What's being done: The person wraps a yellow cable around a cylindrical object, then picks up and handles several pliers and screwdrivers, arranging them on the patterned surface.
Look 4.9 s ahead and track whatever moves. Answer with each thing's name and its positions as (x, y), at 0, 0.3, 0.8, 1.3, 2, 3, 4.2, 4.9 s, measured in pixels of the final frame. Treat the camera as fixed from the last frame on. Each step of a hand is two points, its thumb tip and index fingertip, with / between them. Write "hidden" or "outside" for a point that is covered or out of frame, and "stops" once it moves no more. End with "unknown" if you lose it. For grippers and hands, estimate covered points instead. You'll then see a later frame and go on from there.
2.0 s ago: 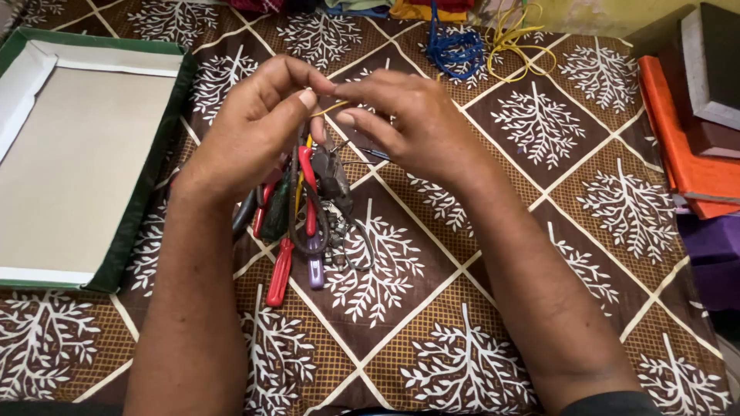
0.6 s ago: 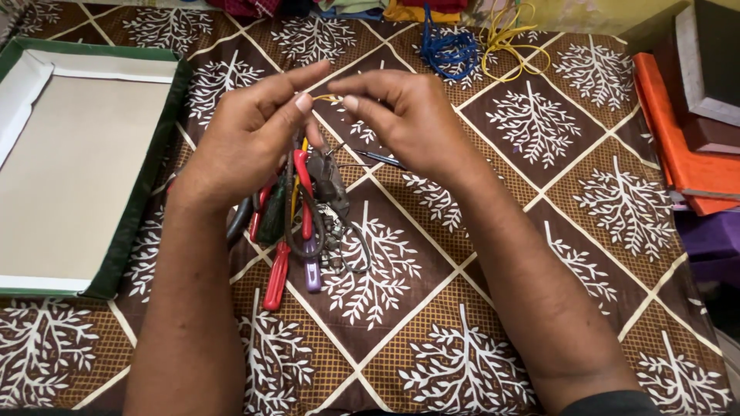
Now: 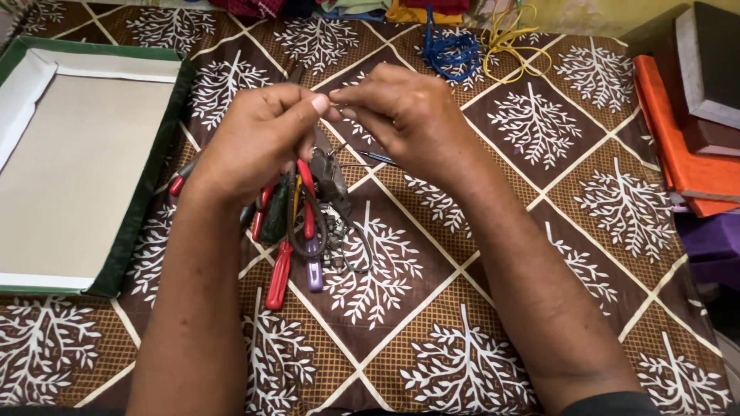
grey cylindrical motor with pink end: hidden (267, 167) (267, 168) (278, 151) (295, 127) (318, 154) (310, 96) (323, 98)
thin yellow cable: (333, 105) (325, 71) (319, 71) (339, 82) (343, 70) (344, 112) (367, 84) (343, 95)
left hand: (323, 100)/(335, 121) (274, 61)/(289, 78) (260, 52)/(277, 66) (321, 82)/(333, 94) (327, 127)/(327, 120) (332, 119)/(341, 123) (333, 111)/(311, 75) (338, 116)/(325, 77)
right hand: (348, 112)/(337, 100) (380, 81)/(373, 71) (384, 108)/(372, 95) (339, 115)/(340, 108) (381, 61)/(385, 61) (346, 116)/(348, 109) (368, 96)/(363, 74) (362, 105)/(358, 94)

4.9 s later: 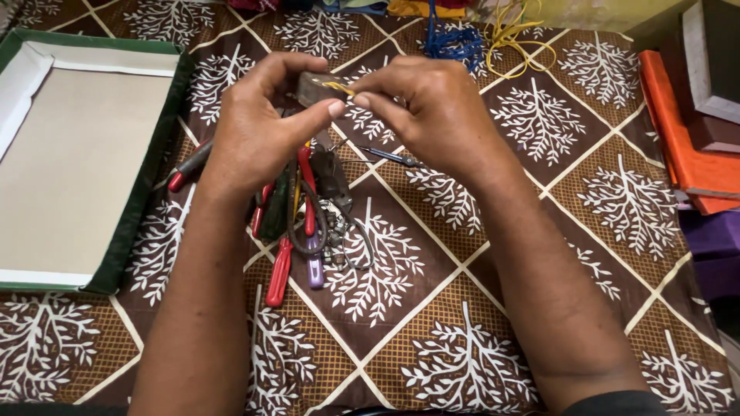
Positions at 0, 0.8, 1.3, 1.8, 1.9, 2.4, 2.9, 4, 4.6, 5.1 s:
grey cylindrical motor with pink end: (320, 91) (341, 90) (348, 72) (335, 86) (336, 88) (333, 82) (342, 64) (331, 86) (340, 97) (331, 77)
thin yellow cable: (341, 88) (347, 65) (354, 49) (338, 66) (340, 62) (341, 49) (363, 43) (354, 32) (342, 57) (341, 48)
left hand: (336, 110)/(322, 70) (341, 105)/(340, 46) (332, 81)/(326, 63) (356, 110)/(331, 55) (354, 113)/(335, 58) (348, 107)/(330, 34) (336, 74)/(316, 30) (329, 89)/(318, 36) (332, 114)/(333, 56) (320, 101)/(316, 32)
right hand: (360, 99)/(356, 87) (363, 54)/(358, 70) (372, 52)/(370, 64) (354, 73)/(360, 73) (359, 69)/(363, 75) (368, 60)/(363, 70) (365, 59)/(368, 64) (378, 49)/(373, 56) (371, 57)/(368, 62) (365, 60)/(356, 68)

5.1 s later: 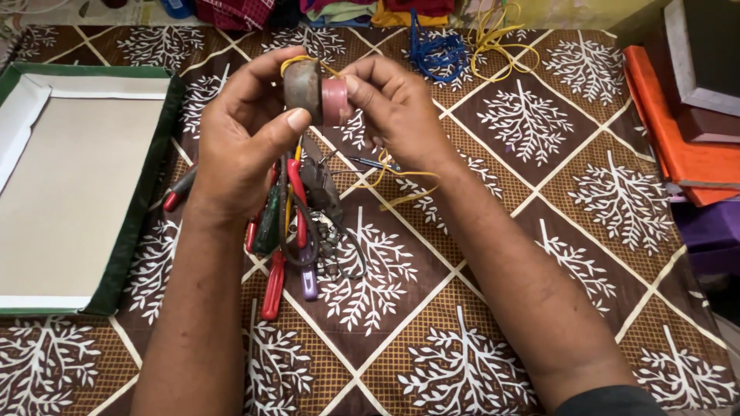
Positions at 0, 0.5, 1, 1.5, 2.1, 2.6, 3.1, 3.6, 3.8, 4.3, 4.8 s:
grey cylindrical motor with pink end: (313, 95) (292, 72) (285, 68) (272, 71) (281, 76) (289, 83) (306, 99) (315, 109) (314, 101) (279, 73) (299, 81)
thin yellow cable: (324, 66) (366, 164) (361, 172) (318, 125) (314, 128) (308, 126) (323, 114) (329, 112) (329, 107) (301, 118) (316, 110)
left hand: (302, 117)/(297, 54) (286, 96)/(269, 41) (281, 92)/(260, 35) (273, 94)/(249, 37) (280, 98)/(260, 47) (286, 105)/(267, 47) (307, 120)/(302, 72) (312, 125)/(315, 87) (313, 116)/(310, 80) (264, 86)/(257, 60) (298, 98)/(281, 53)
right hand: (348, 76)/(340, 83) (325, 109)/(313, 112) (315, 124)/(307, 117) (319, 145)/(313, 141) (324, 151)/(328, 144) (321, 146)/(332, 146) (327, 114)/(334, 103) (338, 102)/(338, 97) (339, 101)/(346, 97) (304, 144)/(304, 133) (326, 110)/(326, 103)

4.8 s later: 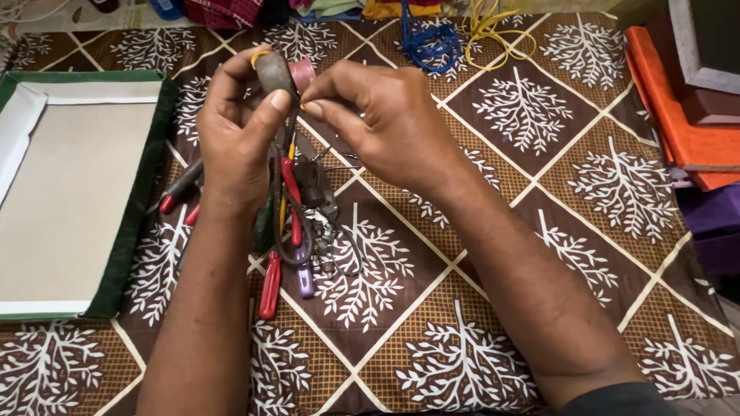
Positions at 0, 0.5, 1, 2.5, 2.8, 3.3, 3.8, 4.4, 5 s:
grey cylindrical motor with pink end: (283, 76) (308, 98) (313, 101) (300, 103) (299, 102) (251, 88) (302, 117) (318, 104) (319, 107)
thin yellow cable: (301, 106) (320, 105) (326, 112) (332, 156) (333, 152) (279, 129) (331, 142) (307, 87) hidden
left hand: (283, 94)/(264, 49) (306, 116)/(299, 72) (313, 119)/(307, 72) (286, 78)/(285, 95) (285, 77)/(280, 93) (203, 64)/(240, 80) (301, 105)/(299, 91) (318, 130)/(302, 57) (303, 93)/(293, 86)
right hand: (311, 106)/(310, 99) (327, 93)/(333, 83) (334, 92)/(343, 89) (310, 88)/(315, 95) (312, 86)/(309, 94) (281, 143)/(301, 168) (369, 55)/(364, 45) (298, 123)/(309, 71) (333, 80)/(309, 86)

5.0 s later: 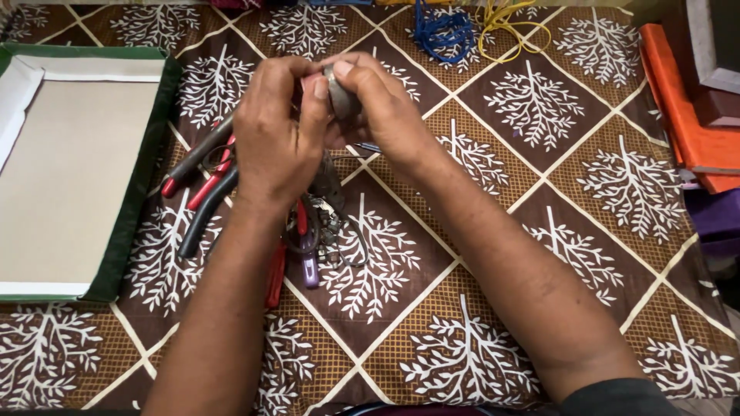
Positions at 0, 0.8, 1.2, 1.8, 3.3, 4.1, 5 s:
grey cylindrical motor with pink end: (332, 94) (326, 109) (340, 109) (313, 88) (308, 105) (313, 102) (299, 105)
thin yellow cable: hidden hidden (324, 82) (305, 59) (270, 76) (262, 148) (252, 172)
left hand: (317, 78)/(306, 71) (300, 77)/(302, 87) (302, 85)/(325, 98) (272, 73)/(294, 86) (282, 86)/(304, 105) (277, 71)/(281, 82) (260, 69)/(284, 87)
right hand: (348, 66)/(321, 72) (343, 81)/(330, 109) (332, 105)/(342, 84) (332, 76)/(331, 65) (307, 138)/(306, 63) (315, 83)/(308, 89) (295, 137)/(297, 71)

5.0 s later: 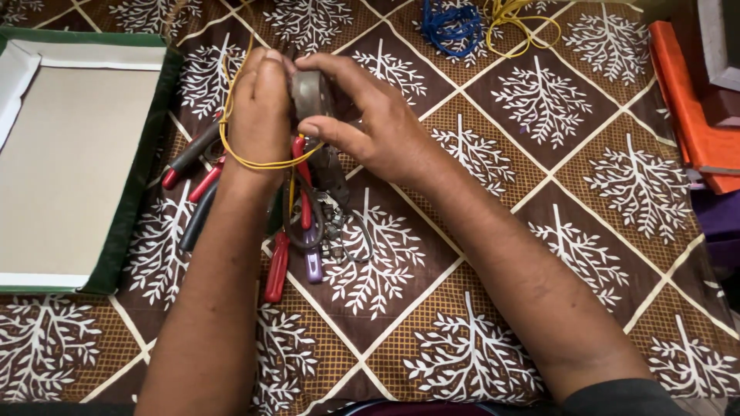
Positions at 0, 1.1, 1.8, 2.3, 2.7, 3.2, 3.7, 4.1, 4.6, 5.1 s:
grey cylindrical motor with pink end: (306, 96) (315, 77) (318, 74) (318, 83) (315, 90) (321, 70) (321, 73) (312, 84) (312, 89) (315, 76)
thin yellow cable: (257, 164) (264, 140) (263, 135) (305, 134) (357, 163) (338, 153) (337, 163) (342, 159) (357, 164) (351, 160)
left hand: (266, 58)/(291, 77) (263, 44)/(294, 68) (268, 41)/(295, 66) (283, 54)/(303, 72) (293, 61)/(303, 97) (281, 43)/(310, 74) (285, 56)/(301, 71) (288, 60)/(314, 80) (287, 60)/(309, 88) (277, 50)/(302, 70)
right hand: (303, 129)/(305, 61) (301, 98)/(319, 61) (310, 98)/(325, 45) (317, 116)/(312, 44) (337, 114)/(304, 66) (314, 108)/(311, 30) (317, 104)/(321, 31) (330, 118)/(299, 53) (326, 120)/(303, 52) (316, 114)/(309, 34)

